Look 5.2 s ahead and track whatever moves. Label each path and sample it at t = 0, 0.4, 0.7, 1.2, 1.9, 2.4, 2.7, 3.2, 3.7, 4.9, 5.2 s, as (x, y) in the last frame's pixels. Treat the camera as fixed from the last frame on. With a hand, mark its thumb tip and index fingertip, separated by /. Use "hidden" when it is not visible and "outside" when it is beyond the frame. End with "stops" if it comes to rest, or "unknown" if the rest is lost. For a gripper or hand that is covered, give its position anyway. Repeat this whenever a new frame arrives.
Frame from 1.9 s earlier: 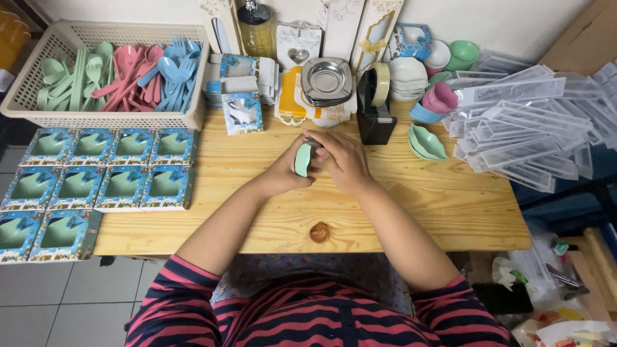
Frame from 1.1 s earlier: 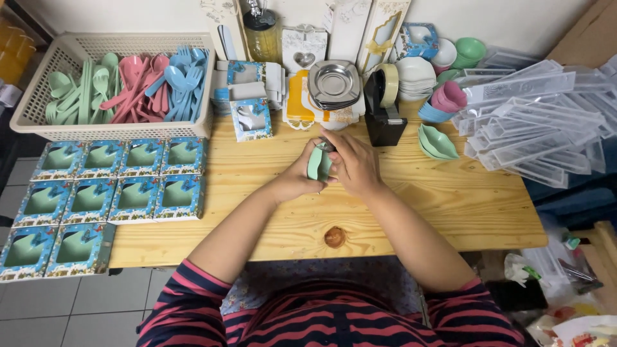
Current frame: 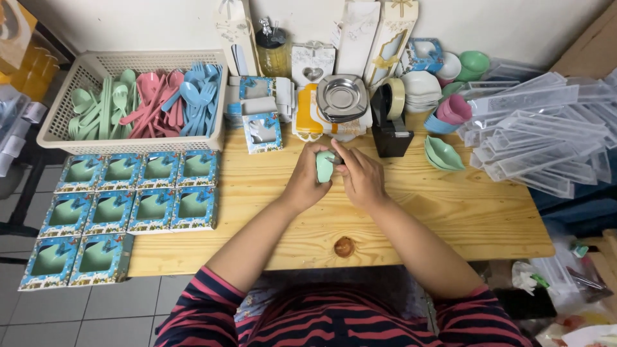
small black-handled knife: (336, 159) (339, 159) (336, 164) (338, 166) (353, 168) (350, 167) (359, 166) (355, 169) stops
left hand: (324, 178)/(326, 150) (328, 182)/(330, 154) (334, 188)/(330, 158) (331, 188)/(329, 158) (332, 188)/(334, 157) (326, 178)/(328, 150) (331, 179)/(327, 149) stops
right hand: (341, 165)/(332, 140) (346, 164)/(332, 143) (340, 171)/(332, 140) (340, 174)/(331, 144) (337, 170)/(338, 149) (342, 163)/(340, 164) (347, 154)/(344, 155) (344, 161)/(341, 164) (347, 162)/(343, 163) (341, 163)/(339, 165) (340, 163)/(336, 163)

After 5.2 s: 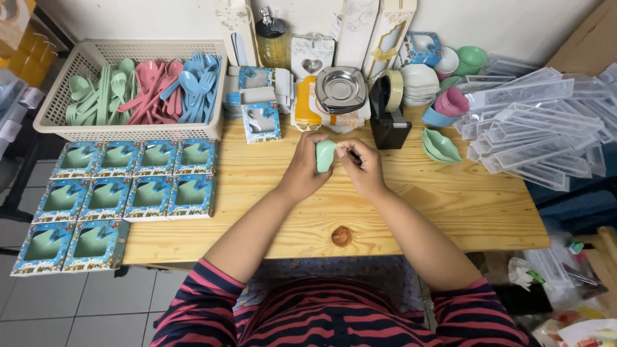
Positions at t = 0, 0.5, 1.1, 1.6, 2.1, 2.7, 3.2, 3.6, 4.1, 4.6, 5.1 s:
small black-handled knife: (355, 157) (355, 157) (354, 157) (353, 158) (353, 157) (353, 157) (353, 157) (355, 157) (361, 154) (355, 151) (337, 151)
left hand: (331, 166)/(326, 137) (331, 166)/(326, 138) (331, 166)/(326, 138) (332, 166)/(327, 138) (332, 166)/(327, 138) (331, 166)/(327, 138) (336, 170)/(328, 138) (339, 170)/(337, 144) (338, 168)/(341, 144) (321, 143)/(321, 130) (324, 147)/(324, 130)
right hand: (339, 149)/(335, 150) (340, 150)/(337, 151) (341, 151)/(338, 149) (337, 154)/(336, 153) (338, 154)/(336, 153) (340, 151)/(337, 151) (342, 150)/(339, 149) (337, 151)/(340, 140) (344, 143)/(344, 143) (343, 148)/(348, 135) (341, 155)/(330, 137)

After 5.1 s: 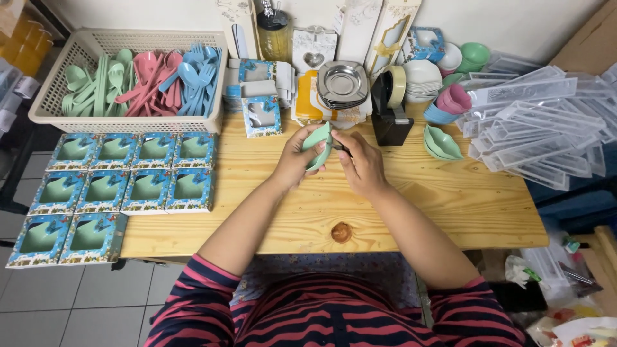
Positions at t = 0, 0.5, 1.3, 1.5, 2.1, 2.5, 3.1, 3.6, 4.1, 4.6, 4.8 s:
mint green leaf-shaped dish: (319, 147) (321, 153) (319, 153) (318, 150) (321, 154) stops
small black-handled knife: (339, 147) (343, 148) (333, 157) (331, 158) (339, 147) (343, 145) (343, 142) (349, 139) (363, 137) stops
left hand: (325, 143)/(325, 125) (329, 150)/(332, 132) (328, 149)/(331, 139) (327, 148)/(327, 138) (328, 151)/(328, 143) (329, 152)/(328, 145) (328, 153)/(328, 145) (328, 152)/(328, 145) (327, 151)/(328, 144) (322, 144)/(328, 138) (321, 143)/(327, 137)
right hand: (343, 151)/(332, 132) (345, 151)/(335, 134) (340, 161)/(329, 145) (338, 163)/(328, 148) (344, 152)/(333, 134) (344, 154)/(333, 137) (350, 147)/(336, 134) (348, 146)/(344, 128) (347, 132)/(344, 135) (352, 133)/(354, 135) (343, 139)/(349, 132)

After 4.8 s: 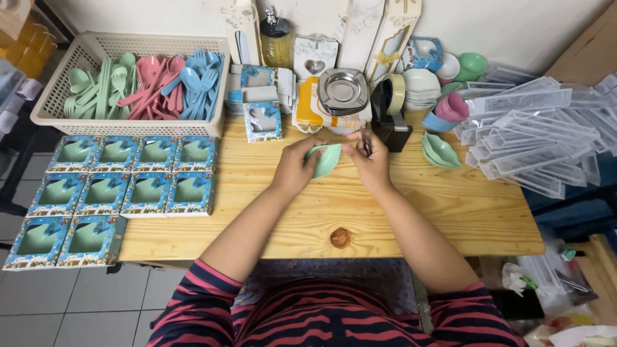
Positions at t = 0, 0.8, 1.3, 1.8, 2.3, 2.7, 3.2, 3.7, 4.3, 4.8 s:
small black-handled knife: (365, 144) (341, 145) (340, 148) (342, 147) (341, 149) (342, 151) (342, 152) (341, 147) (348, 150) (360, 148)
left hand: (321, 149)/(327, 143) (324, 147)/(326, 140) (326, 150)/(326, 143) (327, 150)/(326, 143) (330, 153)/(328, 147) (332, 159)/(332, 152) (332, 159)/(331, 152) (332, 160)/(332, 154) stops
right hand: (342, 145)/(348, 139) (346, 148)/(337, 125) (345, 151)/(334, 129) (348, 149)/(335, 138) (347, 153)/(337, 131) (349, 155)/(335, 135) (345, 157)/(335, 133) (348, 150)/(334, 137) (354, 149)/(335, 143) (345, 145)/(341, 150)

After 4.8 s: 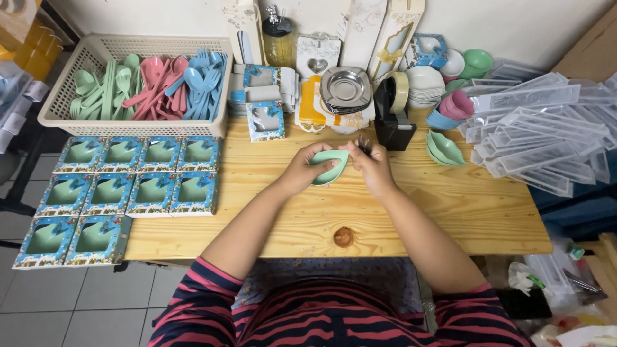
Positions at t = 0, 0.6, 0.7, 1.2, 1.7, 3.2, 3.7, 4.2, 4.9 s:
mint green leaf-shaped dish: (330, 166) (321, 153) stops
small black-handled knife: (363, 147) (345, 160) (343, 161) (336, 156) (337, 151) (333, 162) (334, 160) stops
left hand: (338, 163)/(338, 157) (326, 151)/(329, 140) (327, 150)/(331, 135) (331, 153)/(333, 134) (327, 154)/(331, 139) stops
right hand: (349, 144)/(344, 149) (336, 161)/(337, 142) (338, 163)/(336, 143) (343, 160)/(333, 142) (344, 155)/(332, 138) (339, 167)/(327, 152) (342, 165)/(331, 148) stops

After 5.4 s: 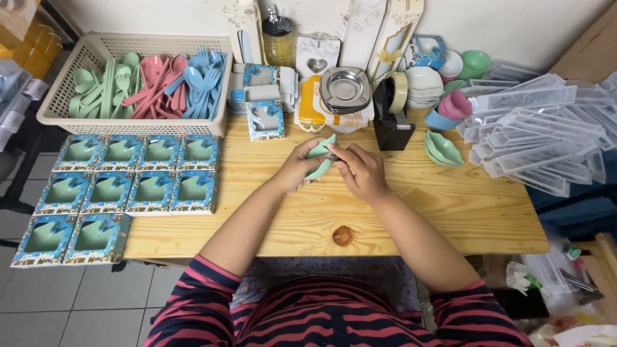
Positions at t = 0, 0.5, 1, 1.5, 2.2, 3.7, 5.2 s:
small black-handled knife: (334, 157) (334, 152) (334, 153) (337, 154) (335, 151) (323, 159) (320, 169)
left hand: (328, 157)/(333, 144) (329, 158)/(332, 144) (328, 155)/(331, 140) (327, 156)/(331, 141) (322, 147)/(325, 133) (317, 152)/(324, 136) (315, 156)/(323, 140)
right hand: (339, 162)/(329, 146) (343, 158)/(331, 145) (342, 160)/(331, 142) (342, 160)/(332, 141) (344, 155)/(330, 136) (333, 171)/(325, 152) (328, 176)/(319, 159)

